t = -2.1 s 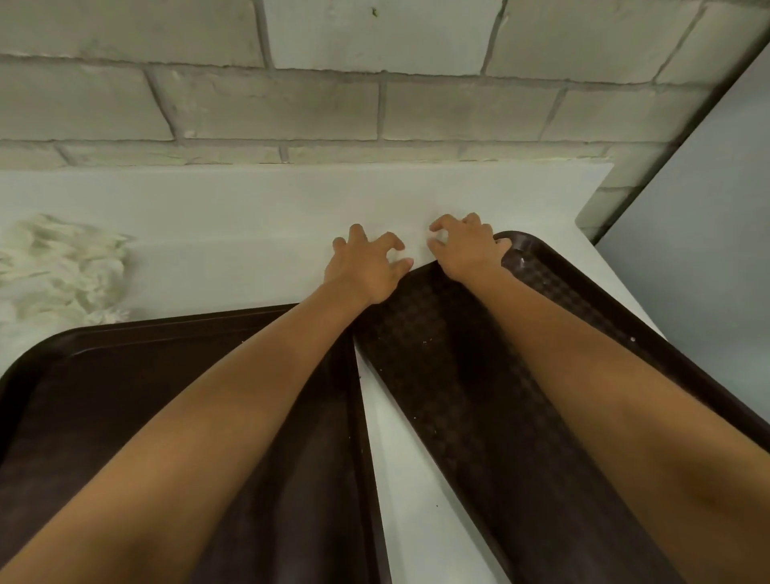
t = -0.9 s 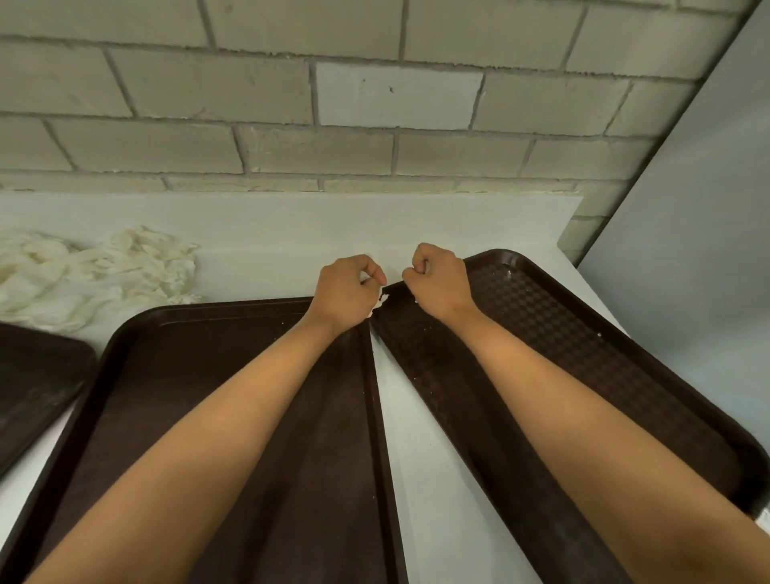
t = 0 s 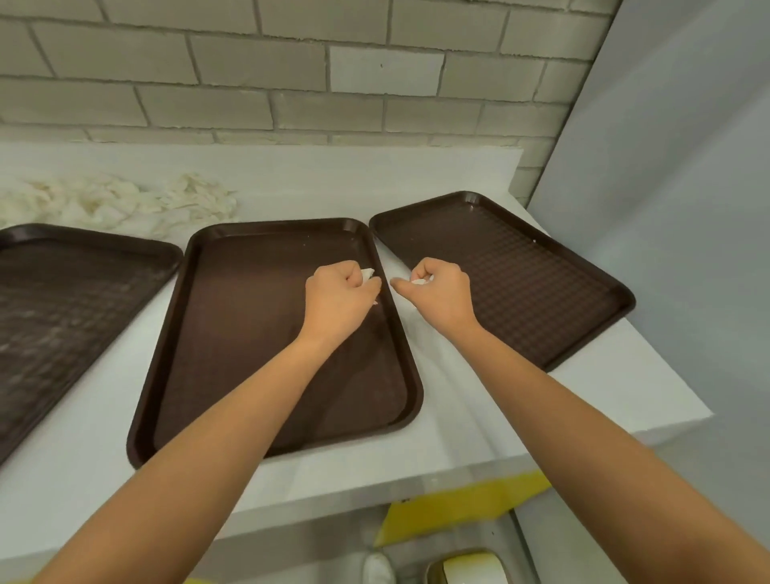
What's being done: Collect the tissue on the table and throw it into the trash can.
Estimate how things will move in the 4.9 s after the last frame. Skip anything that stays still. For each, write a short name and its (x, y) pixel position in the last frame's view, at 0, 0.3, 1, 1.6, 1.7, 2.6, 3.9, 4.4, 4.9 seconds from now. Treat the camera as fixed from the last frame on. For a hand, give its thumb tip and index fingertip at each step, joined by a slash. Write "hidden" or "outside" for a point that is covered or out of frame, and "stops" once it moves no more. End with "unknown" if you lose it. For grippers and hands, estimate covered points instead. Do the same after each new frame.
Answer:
small white tissue scrap: (367, 277) (401, 314) (564, 548) outside outside outside hidden hidden hidden
small white tissue scrap: (419, 281) (461, 320) (617, 526) outside outside outside hidden hidden hidden
white trash can swing lid: (474, 571) (474, 571) (474, 571) (474, 571) (474, 571) (468, 574) outside stops
left hand: (372, 275)/(350, 293) (395, 327)/(381, 341) (559, 541)/(581, 570) outside outside outside outside (515, 564)/(499, 531) (425, 528)/(402, 486)
right hand: (395, 277)/(409, 285) (438, 320)/(450, 327) (568, 509)/(599, 553) outside outside outside outside (535, 556)/(512, 531) (476, 494)/(455, 471)

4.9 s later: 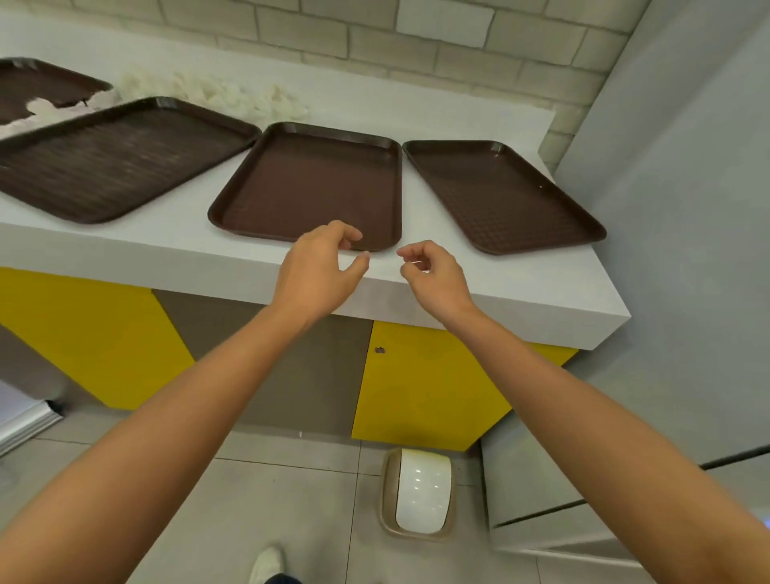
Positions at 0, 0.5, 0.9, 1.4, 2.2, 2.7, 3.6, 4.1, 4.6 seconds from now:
twisted white tissue strip: (272, 99) (272, 99) (272, 99) (272, 99) (272, 99) (272, 99) (276, 102) (261, 92) (268, 81)
crumpled white tissue: (292, 108) (292, 108) (292, 108) (292, 108) (285, 111) (285, 97) (309, 106) (304, 97) (309, 94)
left hand: (365, 250)/(359, 233) (245, 165)/(241, 150) (240, 134)/(235, 121) (247, 106)/(242, 97) (258, 98)/(257, 90) (270, 99)/(267, 88) (286, 112)/(298, 107) (290, 85)/(283, 97) (262, 70)/(257, 72)
right hand: (406, 262)/(398, 250) (288, 176)/(284, 165) (276, 141)/(276, 133) (278, 108)/(291, 103) (277, 121)/(291, 114) (293, 85)/(296, 101) (328, 102)/(317, 91) (317, 85)/(308, 88) (307, 100)/(300, 87)

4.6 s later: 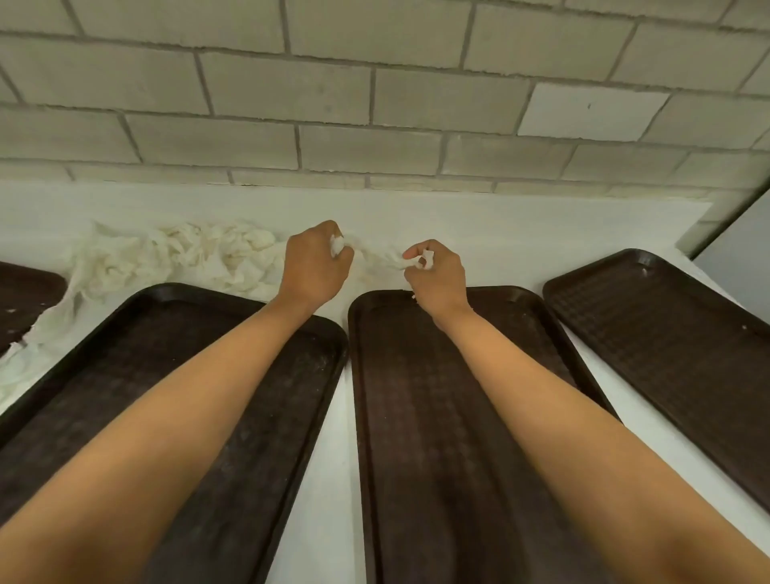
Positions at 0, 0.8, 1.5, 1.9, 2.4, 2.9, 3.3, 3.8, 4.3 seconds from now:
twisted white tissue strip: (342, 248) (368, 311) (464, 538) outside outside outside outside outside outside
crumpled white tissue: (413, 261) (452, 340) (588, 572) outside outside outside outside outside hidden
left hand: (339, 243)/(335, 251) (345, 324)/(355, 328) (461, 552)/(498, 570) outside outside outside outside outside outside
right hand: (416, 273)/(404, 258) (470, 341)/(438, 338) (602, 539)/(577, 564) outside outside outside outside outside outside

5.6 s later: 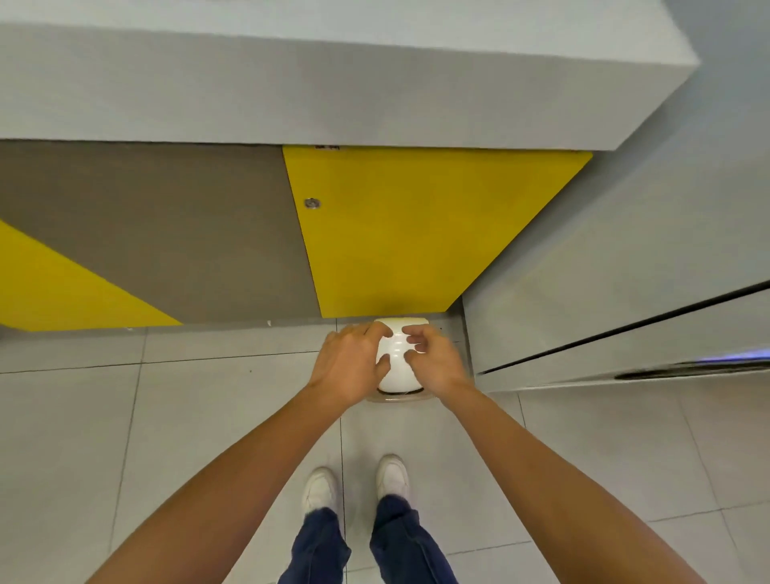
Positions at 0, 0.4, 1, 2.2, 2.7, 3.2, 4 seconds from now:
left hand: (388, 347)/(391, 322) (288, 267)/(284, 242) outside outside outside outside outside
right hand: (408, 352)/(402, 329) (337, 249)/(332, 231) outside outside outside outside outside

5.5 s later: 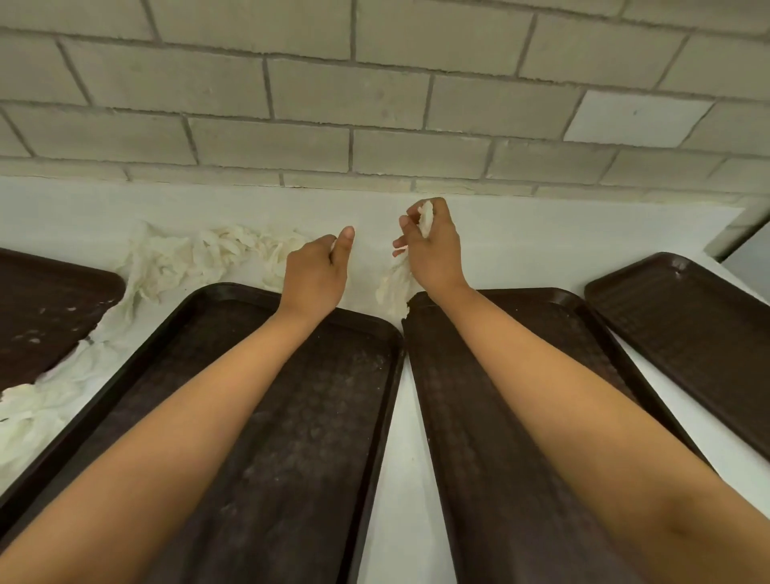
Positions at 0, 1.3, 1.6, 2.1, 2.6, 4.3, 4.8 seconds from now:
long white tissue strip: (402, 267) (674, 492) outside outside outside outside hidden
small white tissue piece: (333, 249) (675, 548) outside outside outside outside hidden
left hand: (347, 225)/(331, 270) (670, 474)/(651, 558) outside outside outside outside outside
right hand: (405, 215)/(411, 213) (702, 421)/(697, 454) outside outside outside outside outside

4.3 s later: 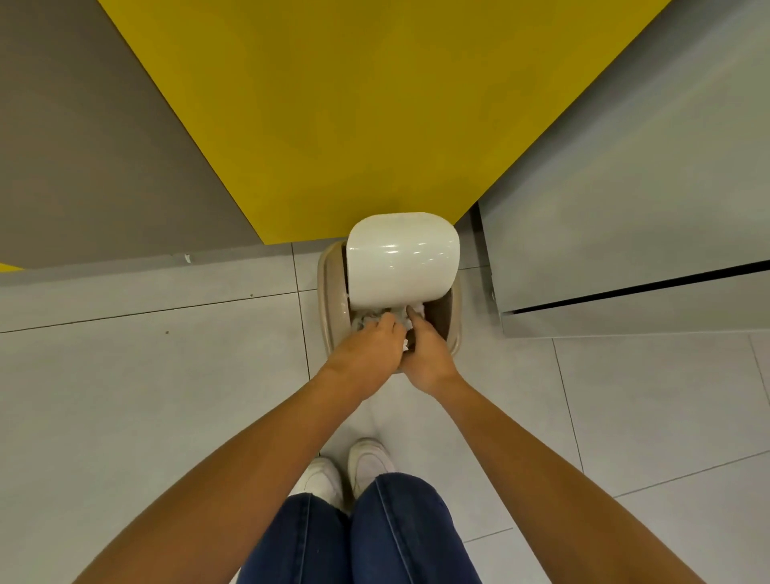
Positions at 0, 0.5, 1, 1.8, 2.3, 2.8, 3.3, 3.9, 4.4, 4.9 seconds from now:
white trash can swing lid: (402, 259) (399, 260) (400, 305) (400, 305) (400, 305) (400, 305) hidden hidden hidden hidden
left hand: (381, 348)/(399, 322) (388, 345)/(401, 312) (354, 358)/(387, 311) unknown
right hand: (395, 351)/(403, 309) (402, 358)/(403, 315) (429, 343)/(423, 293) unknown

